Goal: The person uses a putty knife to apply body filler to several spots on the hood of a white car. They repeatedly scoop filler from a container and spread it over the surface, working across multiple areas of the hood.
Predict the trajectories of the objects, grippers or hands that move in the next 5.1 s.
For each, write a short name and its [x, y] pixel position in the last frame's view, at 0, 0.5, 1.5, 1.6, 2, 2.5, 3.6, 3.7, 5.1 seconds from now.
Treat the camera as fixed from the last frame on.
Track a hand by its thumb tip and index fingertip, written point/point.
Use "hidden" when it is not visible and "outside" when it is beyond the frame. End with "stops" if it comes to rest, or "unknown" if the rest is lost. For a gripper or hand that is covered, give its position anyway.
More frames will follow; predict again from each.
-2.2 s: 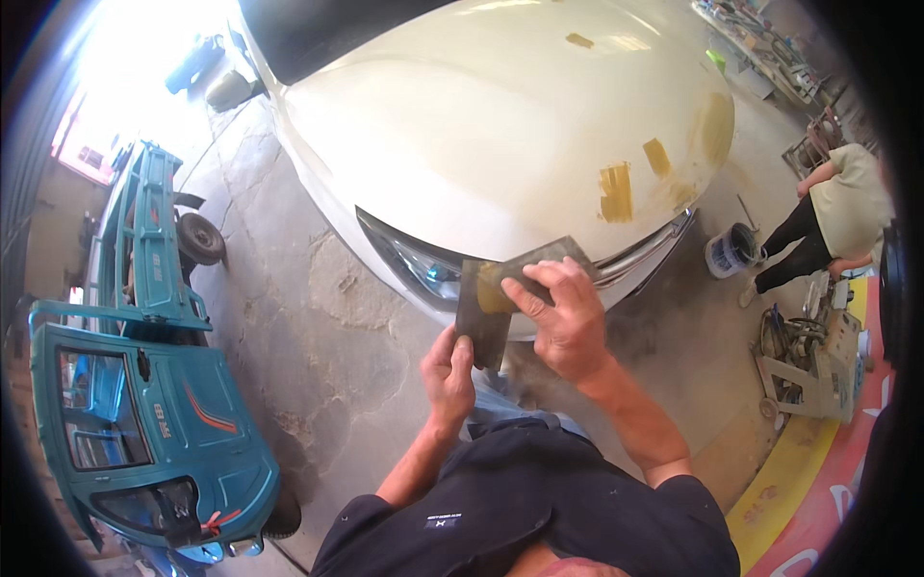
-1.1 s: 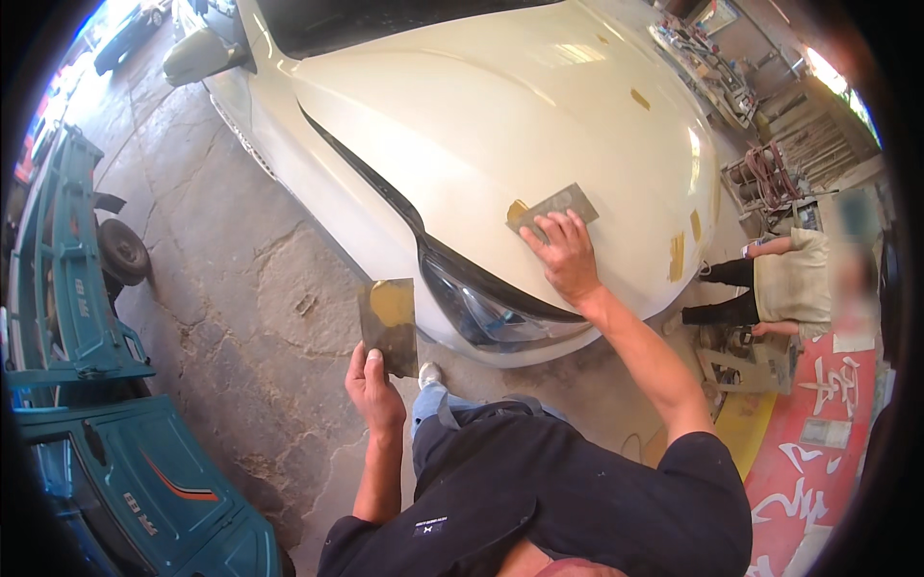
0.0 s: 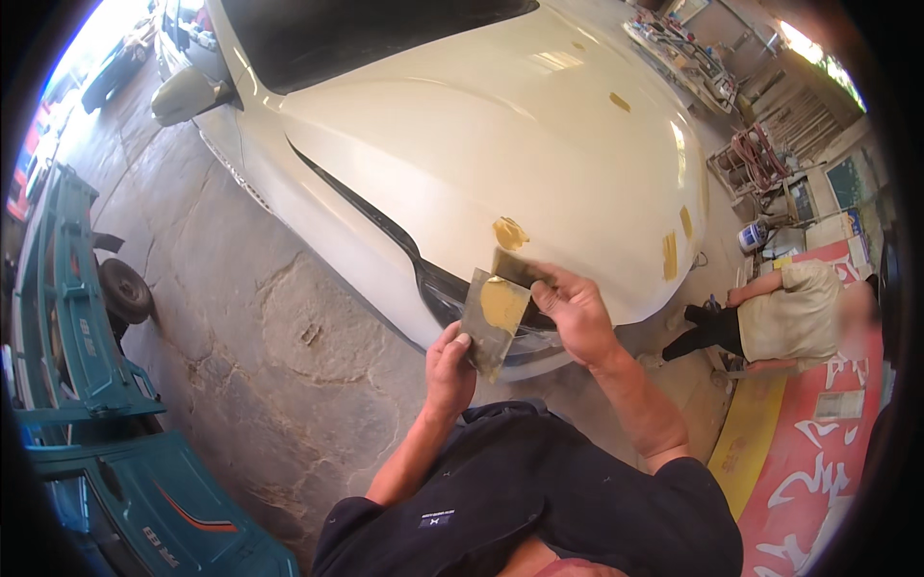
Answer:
metal plate with blob of yellow filler: [492, 322] [435, 323] [410, 278] [392, 266] [385, 261] [399, 274] [409, 276] [409, 275] [427, 278]
flat metal putty scraper: [523, 271] [538, 219] [540, 243] [546, 241] [537, 259] [543, 247] [539, 258] [535, 258] [514, 244]
left hand: [458, 337]/[471, 318] [409, 341]/[423, 322] [378, 286]/[397, 275] [362, 270]/[382, 261] [353, 263]/[376, 258] [367, 276]/[389, 268] [374, 273]/[398, 267] [373, 273]/[397, 266] [394, 281]/[414, 274]
right hand: [538, 283]/[521, 262] [525, 253]/[506, 231] [537, 272]/[538, 242] [538, 259]/[541, 231] [513, 276]/[507, 246] [518, 271]/[512, 245] [518, 266]/[521, 236] [511, 267]/[514, 237] [488, 277]/[473, 252]

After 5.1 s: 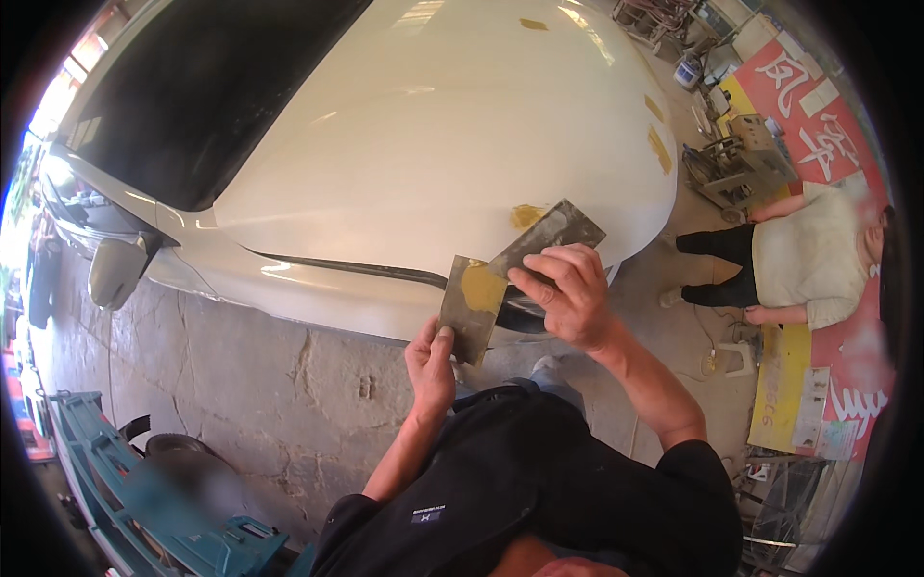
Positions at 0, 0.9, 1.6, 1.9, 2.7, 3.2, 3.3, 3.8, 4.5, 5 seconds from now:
metal plate with blob of yellow filler: [472, 307] [485, 358] [473, 342] [468, 321] [608, 304] [710, 309] [717, 302] [761, 307] [791, 294] [786, 214]
flat metal putty scraper: [549, 242] [552, 186] [577, 201] [576, 187] [658, 261] [737, 318] [738, 311] [762, 321] [767, 330] [783, 253]
left hand: [445, 330]/[457, 311] [479, 385]/[475, 364] [457, 374]/[458, 351] [444, 349]/[450, 326] [577, 316]/[586, 303] [695, 312]/[696, 307] [703, 304]/[706, 300] [752, 298]/[756, 301] [786, 287]/[784, 287] [783, 213]/[781, 211]
right hand: [540, 286]/[517, 273] [567, 220]/[544, 220] [589, 232]/[565, 232] [589, 218]/[558, 215] [679, 283]/[669, 248] [736, 329]/[735, 313] [741, 317]/[737, 301] [766, 316]/[758, 306] [773, 315]/[768, 310] [788, 249]/[786, 244]

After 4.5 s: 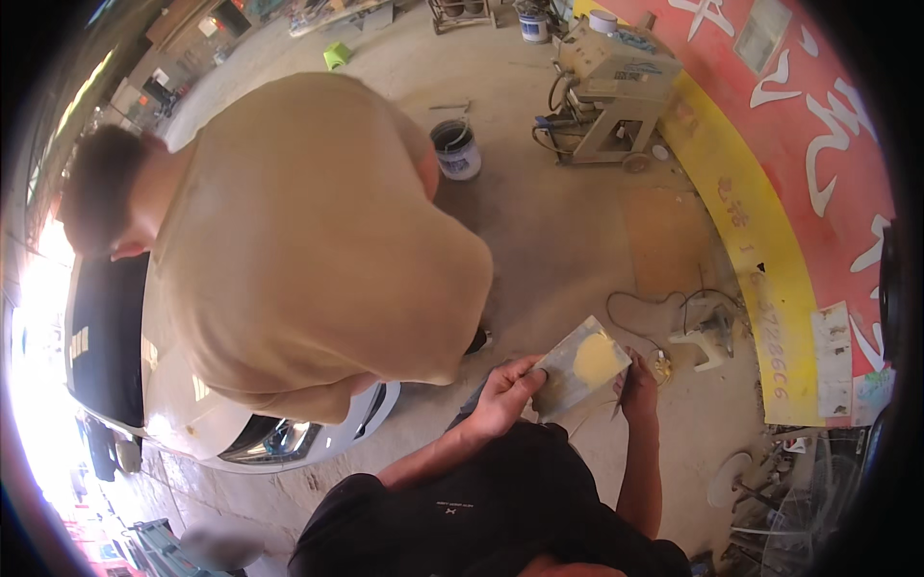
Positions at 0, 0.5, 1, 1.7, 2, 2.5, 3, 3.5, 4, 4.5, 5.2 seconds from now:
metal plate with blob of yellow filler: [577, 368] [570, 183] [487, 110] [387, 89] [344, 99] [314, 128] [299, 128] [289, 129] [290, 142] [295, 170] [313, 182]
flat metal putty scraper: [624, 387] [637, 232] [533, 75] [413, 66] [369, 70] [314, 98] [299, 105] [279, 105] [261, 119] [244, 163] [225, 224]
left hand: [539, 373]/[556, 360] [548, 195]/[555, 187] [482, 122]/[478, 121] [389, 97]/[382, 101] [349, 108]/[342, 114] [321, 130]/[314, 138] [306, 126]/[300, 137] [295, 126]/[290, 136] [296, 140]/[290, 151] [308, 164]/[300, 176] [326, 175]/[319, 189]
right hand: [635, 357]/[625, 349] [650, 217]/[645, 207] [537, 78]/[529, 71] [414, 58]/[406, 60] [370, 63]/[363, 65] [313, 92]/[307, 97] [296, 100]/[291, 106] [279, 104]/[272, 108] [277, 116]/[266, 120] [247, 162]/[242, 169] [227, 225]/[228, 239]

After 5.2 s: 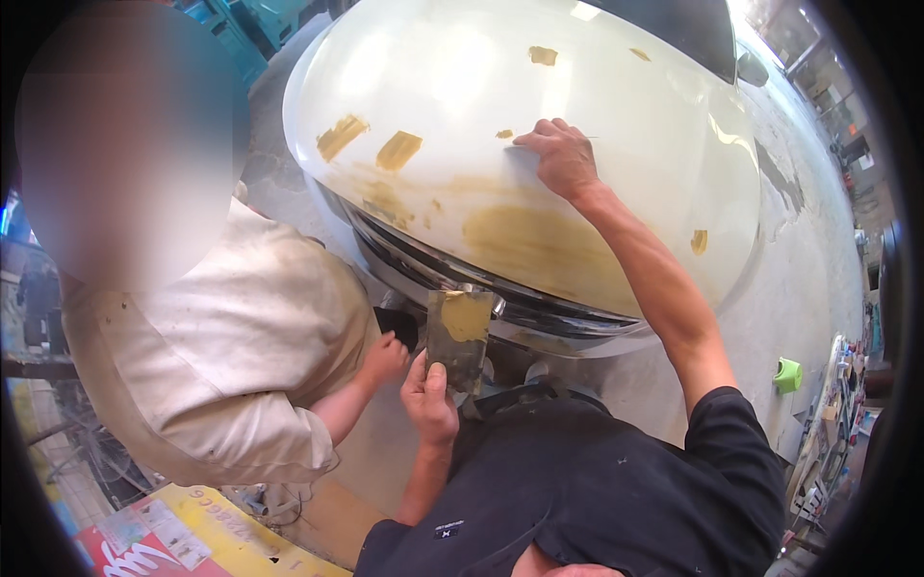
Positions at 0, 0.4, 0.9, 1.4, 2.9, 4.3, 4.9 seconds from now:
metal plate with blob of yellow filler: [459, 338] [467, 328] [509, 321] [564, 328] [729, 338] [668, 347] [653, 364]
flat metal putty scraper: [549, 146] [539, 140] [605, 218] [688, 315] [746, 320] [725, 316] [710, 358]
left hand: [438, 366]/[440, 339] [443, 360]/[445, 333] [477, 346]/[483, 320] [540, 350]/[546, 324] [716, 352]/[719, 333] [649, 366]/[653, 344] [632, 372]/[636, 352]
right hand: [544, 149]/[518, 143] [533, 151]/[506, 146] [602, 225]/[587, 208] [695, 306]/[695, 293] [758, 316]/[755, 305] [737, 311]/[734, 295] [705, 365]/[707, 343]

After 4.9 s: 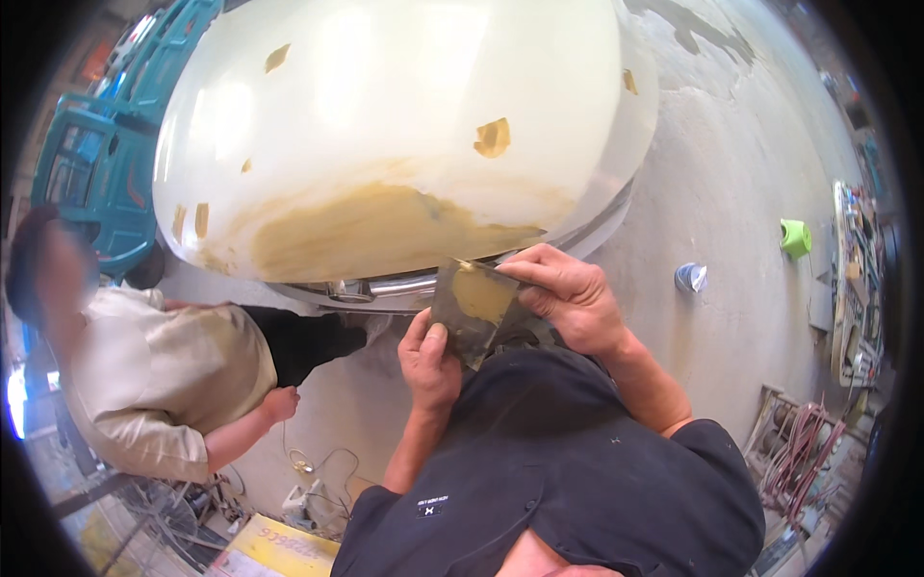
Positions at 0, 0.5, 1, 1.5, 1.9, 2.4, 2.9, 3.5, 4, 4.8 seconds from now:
metal plate with blob of yellow filler: [475, 309] [491, 290] [537, 270] [548, 255] [557, 249] [550, 253] [561, 243] [552, 238] [530, 240] [517, 234]
flat metal putty scraper: [523, 286] [561, 280] [626, 231] [619, 213] [619, 207] [616, 212] [620, 205] [617, 204] [605, 207] [603, 175]
left hand: [437, 328]/[445, 301] [460, 310]/[468, 281] [502, 291]/[511, 263] [519, 276]/[525, 251] [529, 271]/[534, 246] [527, 277]/[528, 252] [534, 266]/[539, 241] [522, 265]/[524, 239] [499, 275]/[500, 244] [497, 269]/[491, 241]
right hand: [521, 297]/[502, 267] [576, 287]/[566, 264] [648, 214]/[633, 202] [634, 196]/[617, 183] [635, 190]/[619, 180] [629, 190]/[614, 178] [633, 186]/[618, 176] [633, 184]/[617, 173] [622, 186]/[604, 174] [611, 207]/[601, 187]

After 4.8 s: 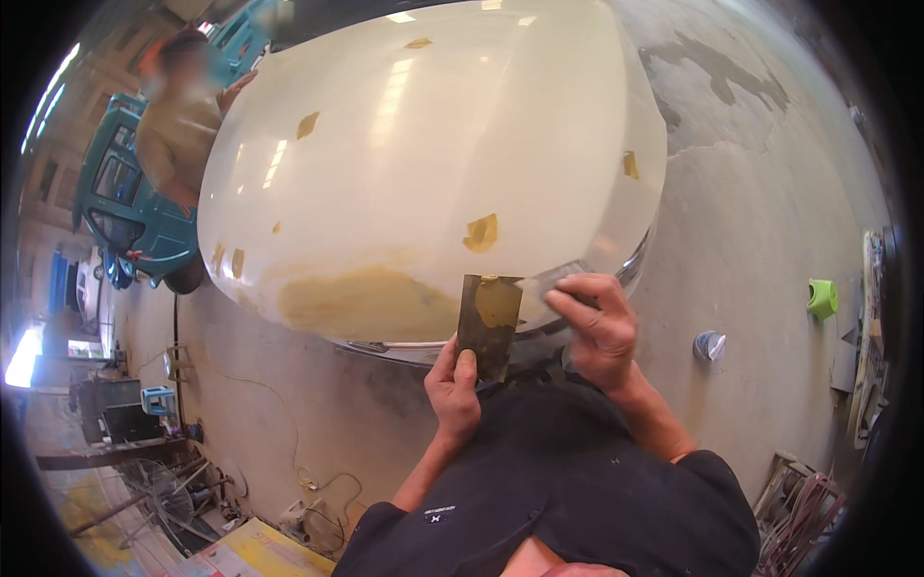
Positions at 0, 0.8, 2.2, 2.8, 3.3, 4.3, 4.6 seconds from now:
metal plate with blob of yellow filler: [489, 323] [491, 298] [545, 316] [544, 313] [557, 303] stops
flat metal putty scraper: [560, 283] [615, 284] [633, 178] [635, 163] [635, 196] [627, 198] [638, 174]
left hand: [467, 353]/[467, 327] [475, 330]/[476, 301] [531, 341]/[530, 316] [529, 339]/[528, 314] [537, 329]/[538, 303] stops
right hand: [569, 311]/[552, 297] [618, 300]/[610, 286] [630, 202]/[616, 179] [638, 181]/[624, 159] [636, 217]/[621, 202] [629, 223]/[613, 204] [646, 198]/[630, 177]

